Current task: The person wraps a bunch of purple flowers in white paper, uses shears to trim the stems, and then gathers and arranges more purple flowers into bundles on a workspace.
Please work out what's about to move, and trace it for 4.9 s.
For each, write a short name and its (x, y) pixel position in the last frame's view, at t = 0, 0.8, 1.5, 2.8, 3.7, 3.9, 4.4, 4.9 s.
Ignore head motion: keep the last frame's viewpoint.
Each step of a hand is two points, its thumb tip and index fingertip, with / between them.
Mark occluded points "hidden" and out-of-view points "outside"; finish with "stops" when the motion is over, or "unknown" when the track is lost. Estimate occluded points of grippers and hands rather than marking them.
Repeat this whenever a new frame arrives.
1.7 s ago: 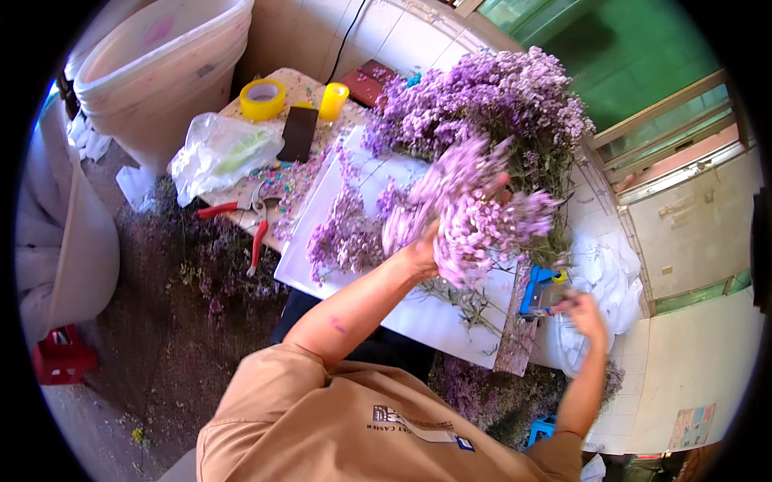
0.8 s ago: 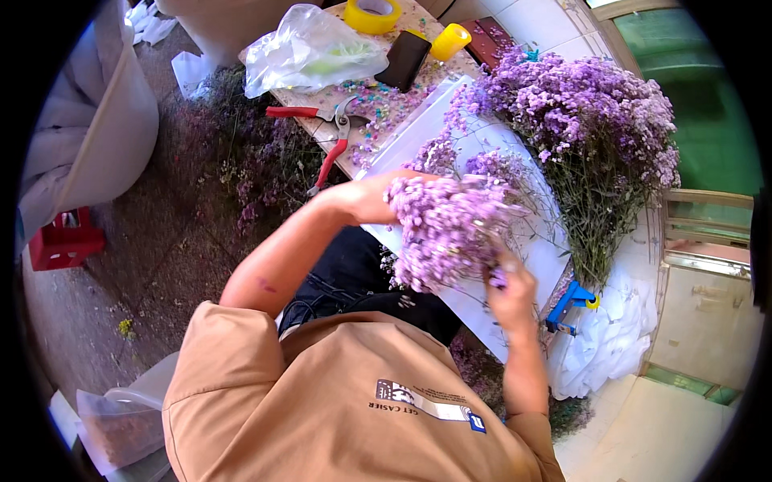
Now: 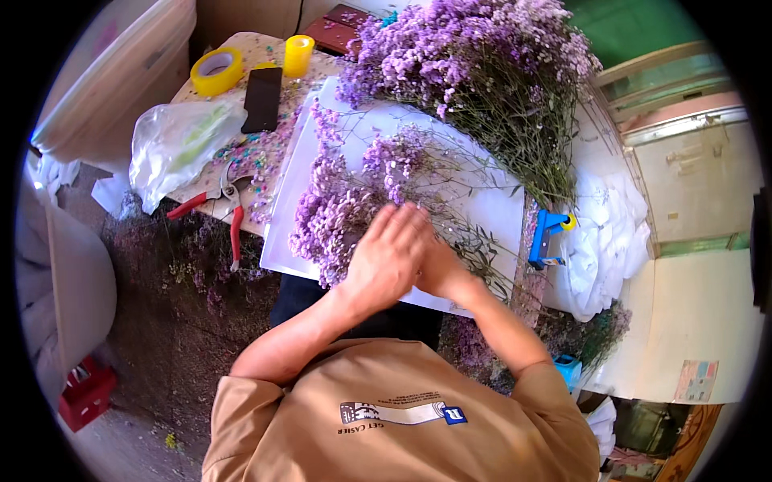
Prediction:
purple flower sprig: (404, 163) (527, 139) (600, 134) (467, 123) hidden hidden hidden hidden
pale lilac flower sprig: hidden hidden hidden hidden hidden hidden (561, 37) (537, 44)
left hand: (413, 254)/(419, 222) (406, 251)/(404, 223) (409, 245)/(413, 212) (389, 246)/(395, 227) (401, 226)/(381, 196) (386, 209)/(376, 180) (385, 231)/(381, 198) (378, 241)/(368, 211)
right hand: (410, 265)/(408, 236) (622, 132)/(608, 114) (683, 186)/(673, 178) (500, 197)/(495, 184) (453, 246)/(431, 221) (400, 265)/(402, 223) (447, 236)/(441, 204) (570, 117)/(577, 108)

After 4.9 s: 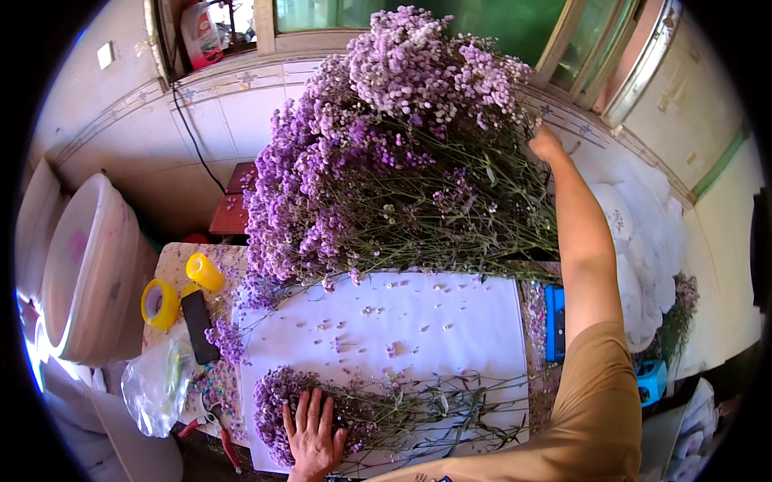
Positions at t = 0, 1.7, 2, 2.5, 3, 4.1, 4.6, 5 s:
pale lilac flower sprig: (440, 82) hidden outside (311, 434) hidden hidden hidden hidden
pale lilac flower sprig: hidden hidden hidden (379, 254) (379, 254) (402, 301) hidden hidden
left hand: (344, 430)/(327, 402) (556, 253)/(552, 148) outside/(393, 374) outside/(282, 476) (364, 406)/(342, 375) (367, 405)/(345, 375) (453, 462)/(455, 436) outside/(539, 435)

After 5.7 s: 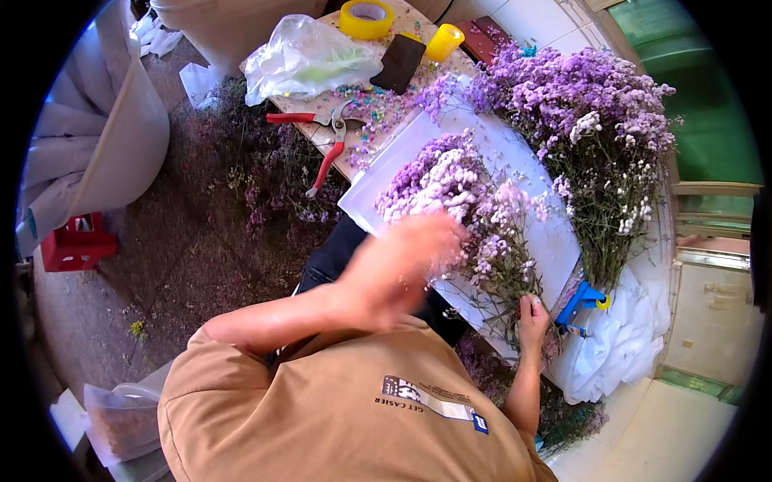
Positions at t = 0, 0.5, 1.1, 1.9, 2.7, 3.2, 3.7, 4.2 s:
pale lilac flower sprig: hidden hidden hidden (752, 202) (564, 238) (569, 229) (555, 262) (575, 235)
left hand: (416, 287)/(448, 247) (473, 248)/(499, 223) (493, 256)/(515, 229) (599, 372)/(638, 310) (584, 248)/(587, 248) (534, 197)/(569, 170) (578, 223)/(573, 218) (374, 291)/(393, 267)
right hand: (523, 299)/(520, 297) (479, 284)/(519, 250) (621, 244)/(636, 232) unknown

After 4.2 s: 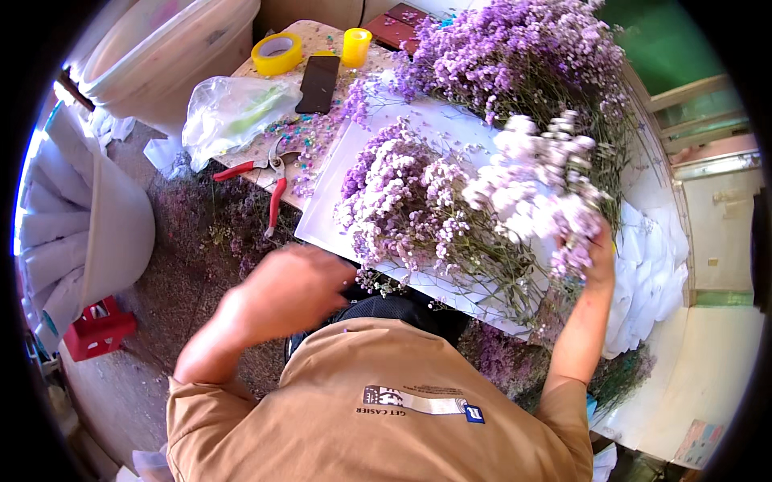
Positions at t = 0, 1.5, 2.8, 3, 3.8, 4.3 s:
purple flower sprig: hidden hidden hidden hidden (486, 160) (397, 204)
left hand: (337, 305)/(350, 278) (457, 204)/(454, 175) (482, 207)/(479, 170) (530, 197)/(519, 116) (512, 211)/(511, 168) (343, 204)/(326, 155)
right hand: (573, 240)/(560, 209) (476, 197)/(487, 169) unknown

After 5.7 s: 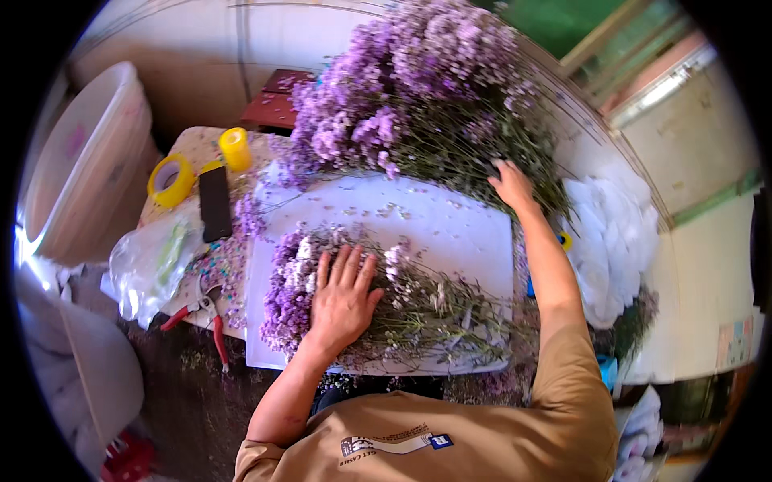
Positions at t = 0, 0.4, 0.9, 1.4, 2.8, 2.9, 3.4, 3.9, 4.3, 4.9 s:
purple flower sprig: (404, 114) (386, 111) (378, 107) hidden (403, 241) (362, 273) (343, 277) hidden hidden hidden
left hand: (377, 290)/(371, 257) (380, 290)/(371, 256) (384, 285)/(374, 252) (421, 316)/(389, 208) (370, 357)/(373, 338) (377, 372)/(380, 351) (375, 286)/(349, 256) (400, 284)/(385, 241) (389, 291)/(376, 261) (398, 290)/(381, 260)
right hand: (491, 174)/(496, 166) (536, 155)/(531, 145) (581, 66)/(559, 48) unknown

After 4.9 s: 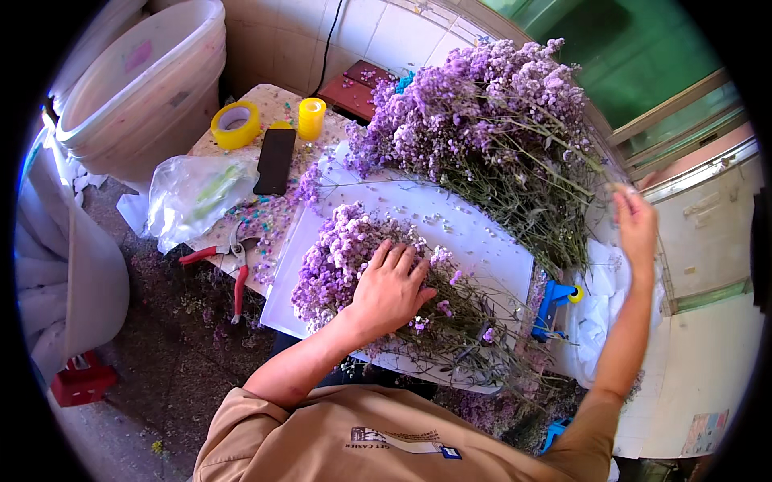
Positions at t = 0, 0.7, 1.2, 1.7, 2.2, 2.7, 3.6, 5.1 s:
purple flower sprig: (489, 114) (446, 178) (477, 209) (445, 204) (415, 263) (370, 268) hidden hidden
left hand: (432, 291)/(424, 259) (466, 216)/(465, 169) (493, 252)/(484, 208) (412, 308)/(409, 275) (398, 313)/(398, 280) (412, 320)/(417, 279) (417, 285)/(412, 253) (416, 290)/(411, 255)
right hand: (618, 194)/(614, 184) (590, 324)/(590, 316) (494, 282)/(531, 223) (487, 257)/(490, 218) (460, 291)/(457, 256) (413, 308)/(405, 279) (453, 312)/(456, 268) (663, 136)/(667, 129)

